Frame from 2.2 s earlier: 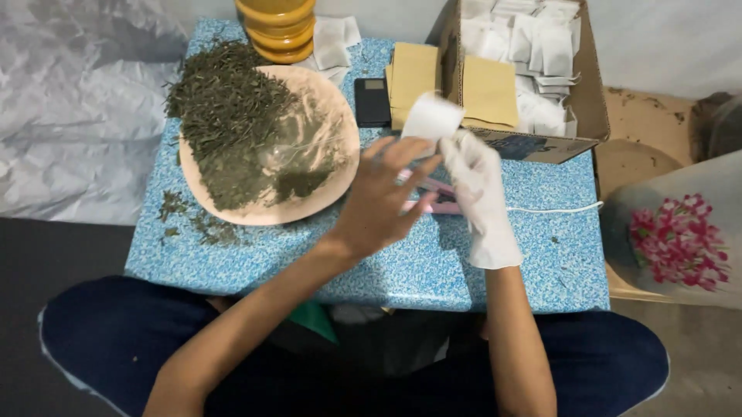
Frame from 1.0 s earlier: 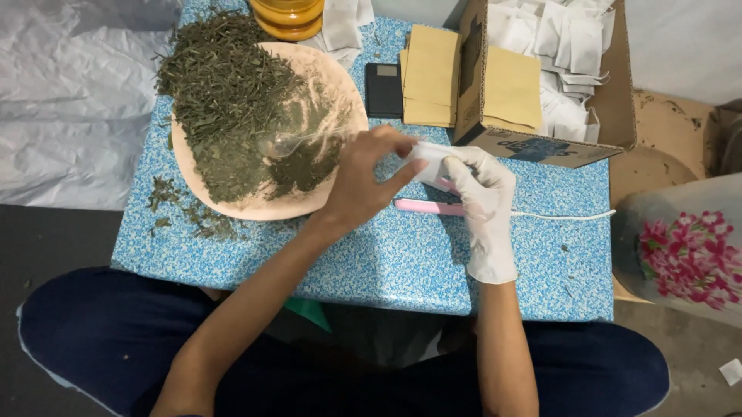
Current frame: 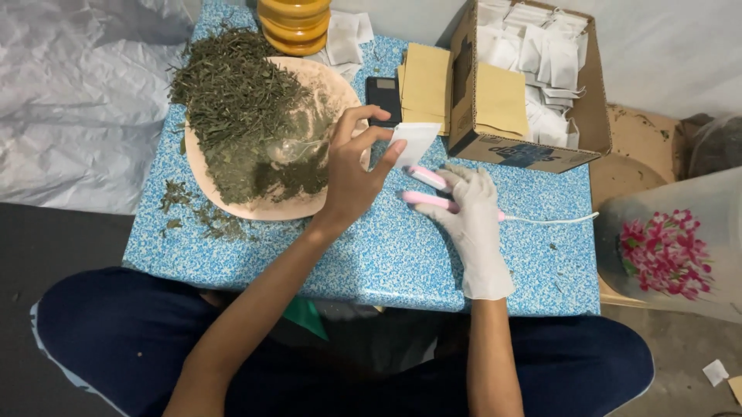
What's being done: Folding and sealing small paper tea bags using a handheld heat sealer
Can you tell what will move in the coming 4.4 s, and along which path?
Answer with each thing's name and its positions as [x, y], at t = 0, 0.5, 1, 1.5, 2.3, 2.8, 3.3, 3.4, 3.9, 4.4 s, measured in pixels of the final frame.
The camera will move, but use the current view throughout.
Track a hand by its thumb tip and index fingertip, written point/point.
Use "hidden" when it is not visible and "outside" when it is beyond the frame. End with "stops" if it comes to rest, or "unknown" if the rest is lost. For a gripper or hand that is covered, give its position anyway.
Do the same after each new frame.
white paper tea bag: [414, 142] [427, 156] [433, 157] [424, 164] [407, 168] [409, 175] [404, 179] [403, 179] [431, 186] [431, 189]
pink handheld heat sealer: [444, 195] [508, 153] [450, 154] [451, 156] [446, 164] [444, 170] [439, 174] [437, 174] [447, 172] [450, 173]
left hand: [406, 142]/[397, 144] [415, 156]/[408, 156] [425, 162]/[418, 160] [423, 158]/[418, 155] [420, 171]/[430, 139] [435, 181]/[439, 157] [433, 187]/[421, 167] [429, 187]/[418, 168] [431, 180]/[419, 181] [438, 181]/[421, 183]
right hand: [410, 209]/[435, 174] [525, 147]/[507, 156] [446, 156]/[458, 154] [424, 164]/[455, 158] [415, 169]/[446, 168] [455, 155]/[452, 166] [455, 159]/[451, 171] [452, 161]/[449, 170] [463, 156]/[455, 168] [478, 155]/[457, 172]

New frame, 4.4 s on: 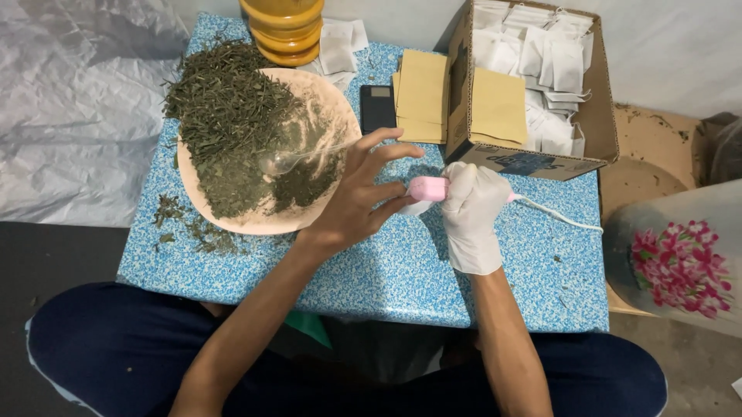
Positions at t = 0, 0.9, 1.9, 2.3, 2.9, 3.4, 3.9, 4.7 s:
right hand: [465, 171]/[447, 186] [475, 163]/[457, 181] [482, 169]/[459, 172] [471, 183]/[454, 181] [463, 185]/[450, 189] [452, 180]/[450, 187] [445, 179]/[455, 183] [437, 195]/[461, 178]

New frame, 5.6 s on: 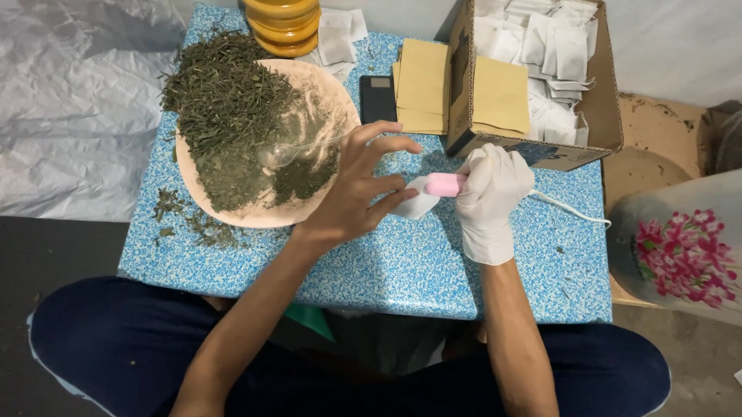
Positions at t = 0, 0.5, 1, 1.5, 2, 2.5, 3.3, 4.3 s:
white paper tea bag: [415, 199] [413, 195] [405, 184] [418, 189] [415, 197] [412, 205] stops
pink handheld heat sealer: [451, 185] [457, 183] [473, 177] [480, 171] [442, 182] [435, 186] stops
left hand: [422, 191]/[398, 197] [414, 186]/[394, 191] [402, 180]/[385, 186] [412, 184]/[394, 186] [422, 192]/[397, 192] [422, 196]/[401, 196] stops
right hand: [464, 164]/[468, 173] [454, 177]/[474, 170] [457, 177]/[492, 169] [453, 171]/[488, 158] [448, 170]/[444, 167] [458, 164]/[439, 176] [453, 169]/[439, 183] [454, 166]/[444, 184]

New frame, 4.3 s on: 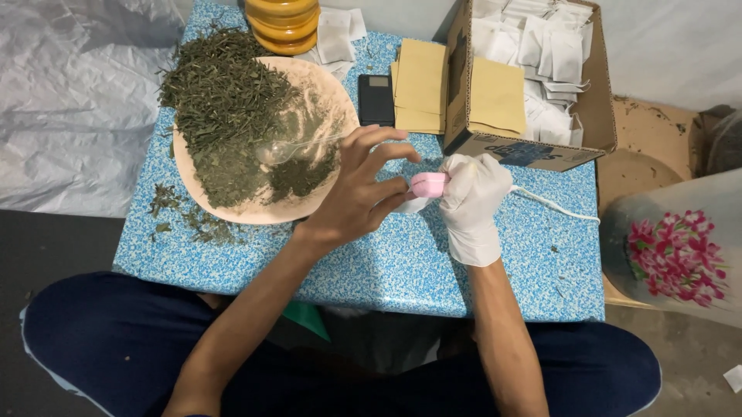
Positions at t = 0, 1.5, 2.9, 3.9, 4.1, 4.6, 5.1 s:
pink handheld heat sealer: [435, 184] [460, 177] [439, 181] stops
left hand: [423, 194]/[401, 197] [411, 178]/[393, 183] [423, 193]/[400, 194] stops
right hand: [455, 165]/[444, 183] [471, 153]/[469, 176] [466, 162]/[439, 172] [455, 167]/[441, 184] [451, 167]/[437, 188] [451, 165]/[436, 186] [455, 170]/[442, 186]

